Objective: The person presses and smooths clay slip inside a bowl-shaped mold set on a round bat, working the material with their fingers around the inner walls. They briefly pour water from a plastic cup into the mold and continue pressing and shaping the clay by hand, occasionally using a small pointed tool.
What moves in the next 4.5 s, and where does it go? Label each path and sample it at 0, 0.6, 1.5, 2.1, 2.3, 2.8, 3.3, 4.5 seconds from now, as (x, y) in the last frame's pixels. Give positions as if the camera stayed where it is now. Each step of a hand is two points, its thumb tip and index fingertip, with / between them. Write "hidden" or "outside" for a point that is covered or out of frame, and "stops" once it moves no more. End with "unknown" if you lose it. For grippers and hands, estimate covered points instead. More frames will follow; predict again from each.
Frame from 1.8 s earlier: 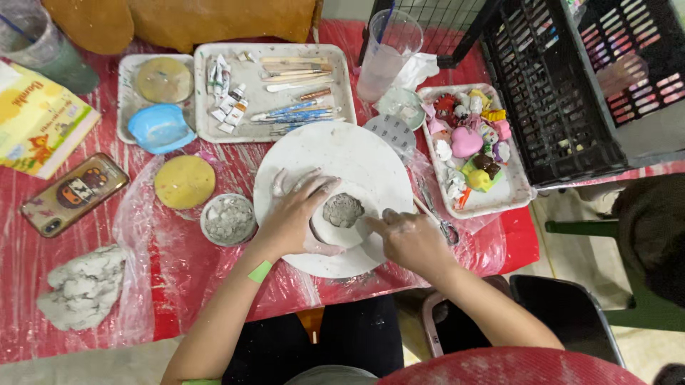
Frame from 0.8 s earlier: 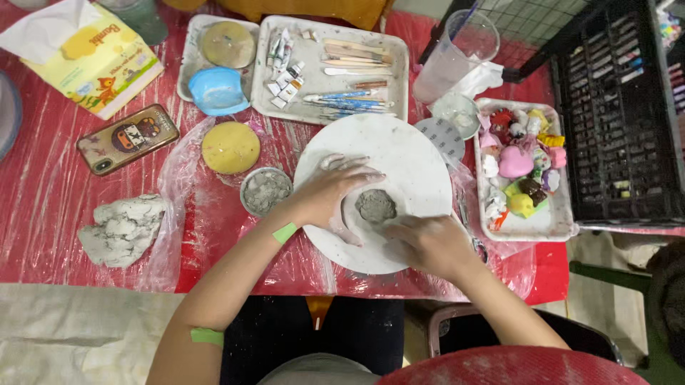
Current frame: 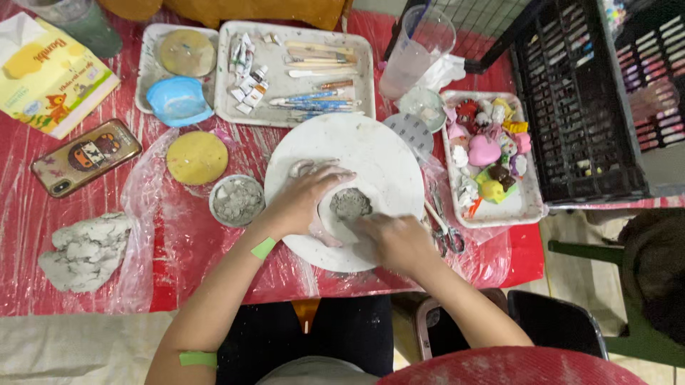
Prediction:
left hand: (339, 250)/(355, 175) (335, 252)/(354, 179) (338, 237)/(355, 173) (345, 234)/(354, 174) (334, 230)/(349, 173) (332, 209)/(345, 164) (351, 251)/(343, 167) (352, 259)/(345, 177)
right hand: (359, 248)/(354, 224) (361, 248)/(358, 228) (354, 236)/(349, 218) (345, 250)/(351, 219) (350, 242)/(348, 215) (343, 226)/(344, 206) (400, 214)/(386, 203) (390, 224)/(387, 212)

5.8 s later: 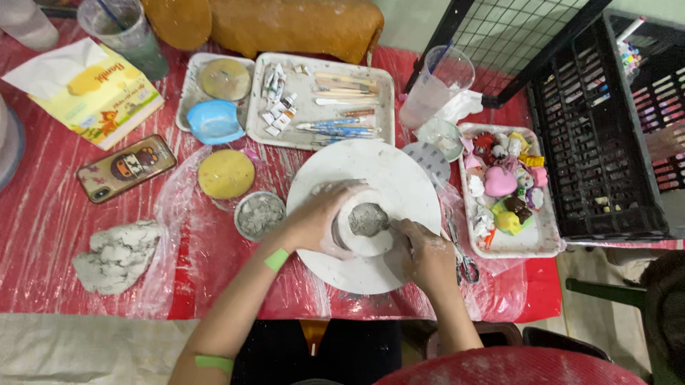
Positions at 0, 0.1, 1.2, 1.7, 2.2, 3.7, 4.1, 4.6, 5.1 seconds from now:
small wooden-handled sculpting tool: (441, 238) (442, 239) (445, 241) (444, 239) (444, 238) (432, 233) stops
left hand: (354, 261)/(366, 188) (355, 260)/(366, 185) (368, 264)/(358, 190) (363, 258)/(366, 184) (340, 254)/(359, 179) (381, 242)/(353, 174) (374, 237)/(350, 179) (385, 289)/(391, 227) (360, 261)/(339, 174)
right hand: (398, 238)/(395, 224) (396, 239)/(394, 226) (389, 227)/(384, 211) (380, 221)/(367, 202) (381, 220)/(372, 203) (404, 238)/(400, 224) (402, 233)/(404, 221) (404, 234)/(404, 222) (410, 234)/(409, 220)

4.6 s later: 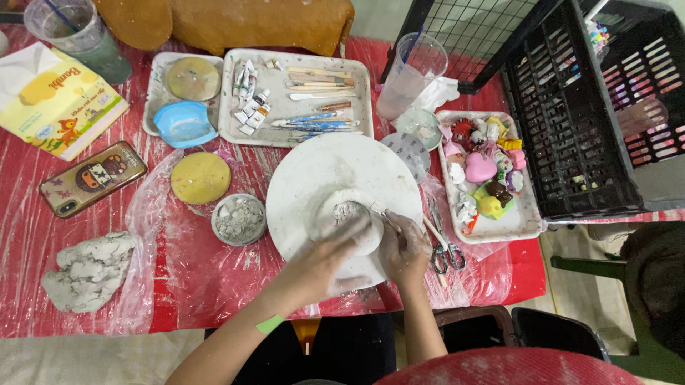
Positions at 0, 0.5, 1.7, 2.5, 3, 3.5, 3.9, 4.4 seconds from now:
left hand: (374, 282)/(376, 220) (347, 256)/(320, 170) (357, 254)/(335, 167) (359, 253)/(337, 168) (352, 246)/(338, 171) (357, 252)/(337, 170) (353, 256)/(337, 171) (354, 258)/(338, 173)
right hand: (390, 225)/(389, 214) (395, 225)/(394, 211) (398, 219)/(394, 208) (373, 199)/(370, 198) (365, 211)/(365, 211) (358, 217)/(354, 190) (350, 232)/(342, 212) (355, 216)/(351, 200)

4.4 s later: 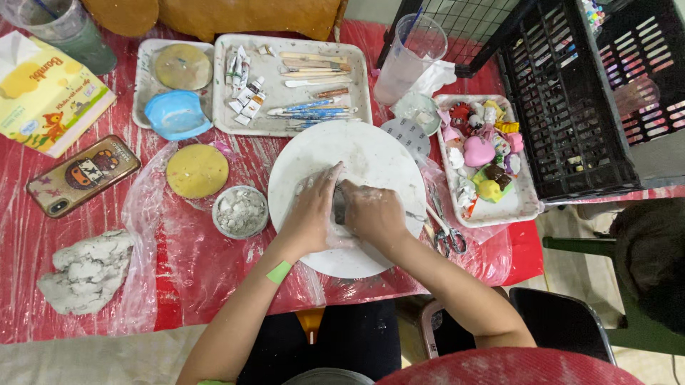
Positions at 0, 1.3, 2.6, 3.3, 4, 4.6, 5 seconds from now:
white bowl-shaped mold with clay: (342, 210) (348, 211) (344, 209) (341, 202) (343, 193) (337, 190) (336, 193)
small wooden-handled sculpting tool: (413, 215) (416, 206) (409, 215) (426, 209) (427, 207) (421, 202) (420, 201)
left hand: (355, 246)/(337, 162) (357, 249)/(345, 169) (344, 252)/(346, 171) (337, 228)/(329, 177) (362, 227)/(330, 154) (359, 222)/(341, 187) (355, 224)/(331, 184)
right hand: (354, 204)/(350, 189) (359, 223)/(346, 210) (347, 238)/(333, 218) (375, 179)/(377, 181) (375, 173)/(375, 172) (367, 162)/(367, 163) (369, 172)/(368, 171)

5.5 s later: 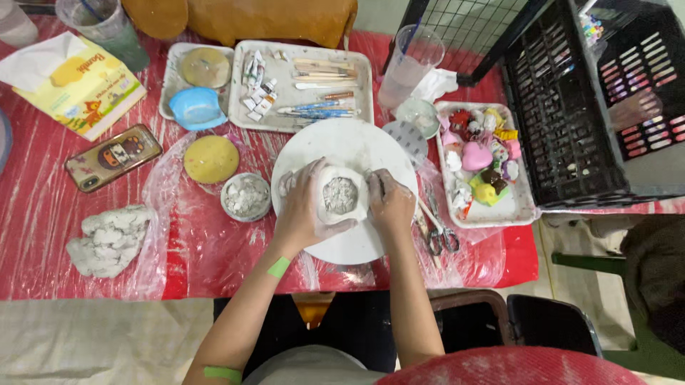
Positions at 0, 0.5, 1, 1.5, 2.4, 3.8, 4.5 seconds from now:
small wooden-handled sculpting tool: (424, 211) (421, 197) (421, 196) (421, 204) hidden (388, 187) (388, 188)
left hand: (354, 223)/(323, 160) (333, 211)/(335, 173) (351, 245)/(329, 170) (351, 245)/(338, 163) (347, 238)/(338, 167) (247, 194)/(247, 181) (241, 176)/(248, 179)
right hand: (374, 176)/(373, 179) (384, 192)/(391, 188) (387, 198)/(382, 186) (374, 240)/(355, 219) (368, 242)/(359, 224) (387, 195)/(387, 184) (387, 194)/(387, 186)

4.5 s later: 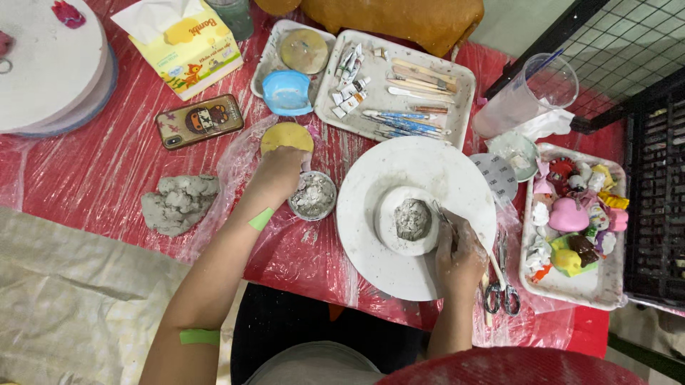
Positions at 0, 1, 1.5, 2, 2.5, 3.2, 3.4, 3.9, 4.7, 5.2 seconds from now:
small wooden-handled sculpting tool: (471, 236) (469, 236) (487, 253) (471, 212) stops
small round tub of clay scraps: (312, 196) (312, 196) (314, 196) (328, 158) (397, 165) (404, 162) stops
clear plastic water cup: (524, 96) (524, 96) (524, 96) (524, 96) (527, 93) (397, 114) (362, 111) (358, 123) (364, 133) (373, 118)
blue straw: (544, 65) (544, 65) (544, 65) (544, 65) (548, 63) (403, 71) (373, 92) (369, 122) (388, 122) (400, 115)
left hand: (304, 164)/(310, 168) (311, 176)/(322, 168) (326, 224)/(309, 153) (336, 192)/(321, 117) (397, 203)/(399, 121) (375, 161)/(358, 82) (348, 156)/(338, 83) (334, 157)/(328, 92) (333, 157)/(340, 99) (352, 153)/(354, 87)
right hand: (448, 225)/(450, 215) (453, 226)/(453, 213) (458, 238)/(463, 204) (486, 165)/(540, 132) (502, 86)/(564, 62) (393, 167)/(435, 61) (383, 93)/(386, 43) (403, 132)/(399, 100) (412, 124)/(414, 115) (408, 105)/(416, 79)

